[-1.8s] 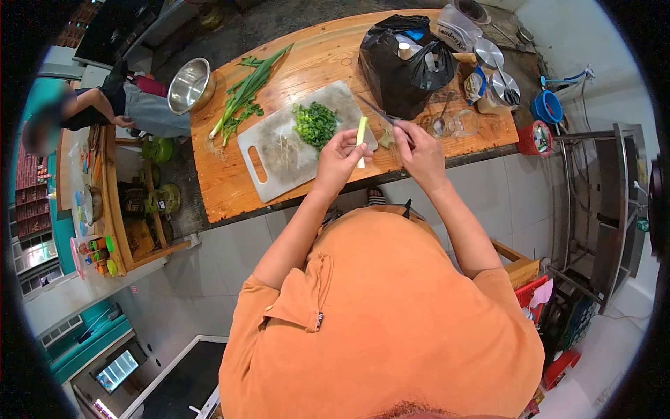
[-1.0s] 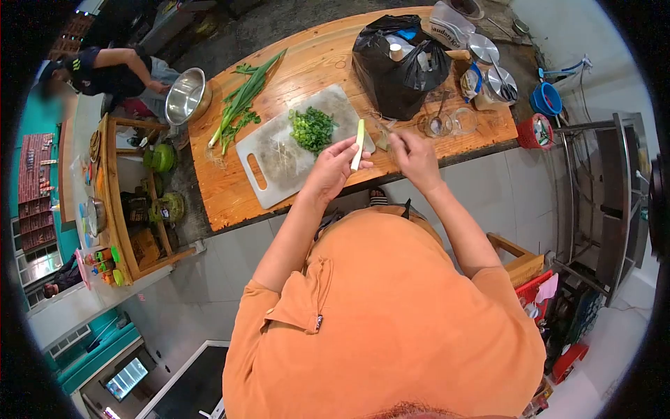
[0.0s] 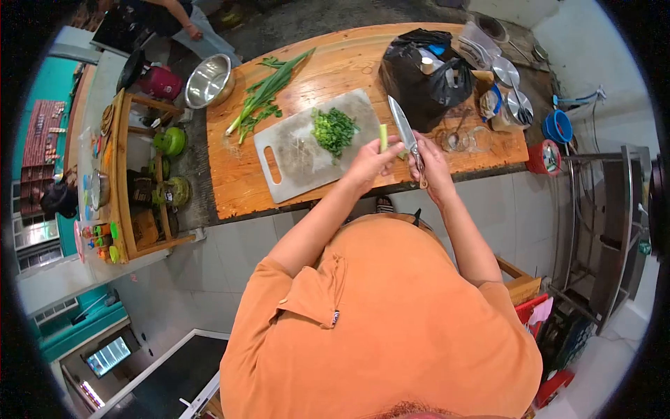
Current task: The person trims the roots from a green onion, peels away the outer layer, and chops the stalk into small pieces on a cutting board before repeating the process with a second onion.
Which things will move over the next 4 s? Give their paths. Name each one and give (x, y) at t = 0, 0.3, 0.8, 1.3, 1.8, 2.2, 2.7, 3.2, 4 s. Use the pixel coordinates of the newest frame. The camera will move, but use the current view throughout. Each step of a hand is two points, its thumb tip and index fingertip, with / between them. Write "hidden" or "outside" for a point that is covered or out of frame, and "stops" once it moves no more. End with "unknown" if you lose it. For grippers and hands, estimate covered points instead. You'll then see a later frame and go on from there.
kitchen knife: (406, 136) (413, 135) (422, 137) (405, 131) (388, 129) (403, 137) (358, 159) (345, 170) (286, 151)
pale green onion stalk piece: (384, 145) (386, 144) (388, 155) (387, 156) (369, 159) (312, 170) (295, 165) (297, 166) (279, 174)
left hand: (401, 146)/(400, 143) (405, 144)/(402, 147) (402, 155)/(397, 158) (398, 169)/(396, 149) (364, 176)/(370, 174) (310, 182)/(312, 179) (294, 174)/(292, 169) (295, 171)/(291, 166) (278, 181)/(272, 173)
right hand: (420, 141)/(410, 134) (422, 144)/(412, 137) (414, 149)/(419, 159) (387, 156)/(397, 161) (371, 150)/(383, 156) (384, 153)/(393, 161) (362, 171)/(368, 175) (346, 184)/(357, 186) (292, 167)/(300, 166)

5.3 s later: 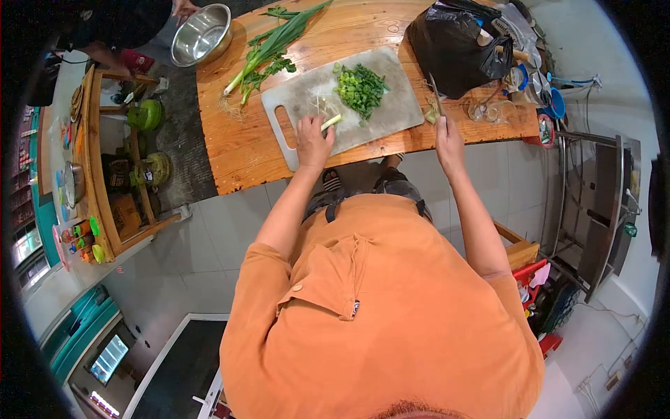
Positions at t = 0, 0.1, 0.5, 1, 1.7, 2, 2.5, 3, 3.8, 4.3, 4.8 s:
kitchen knife: (437, 100) (433, 106) (379, 131) (351, 130) stops
left hand: (328, 129)/(324, 118) (334, 127)/(330, 117) (338, 121)/(336, 115) stops
right hand: (440, 120)/(442, 115) (437, 124)/(437, 115) (393, 145)/(389, 133) (364, 155)/(358, 137) (359, 153)/(355, 135) (359, 150)/(355, 133) (354, 146)/(351, 132) (359, 146)/(356, 129) (356, 149)/(352, 133) stops

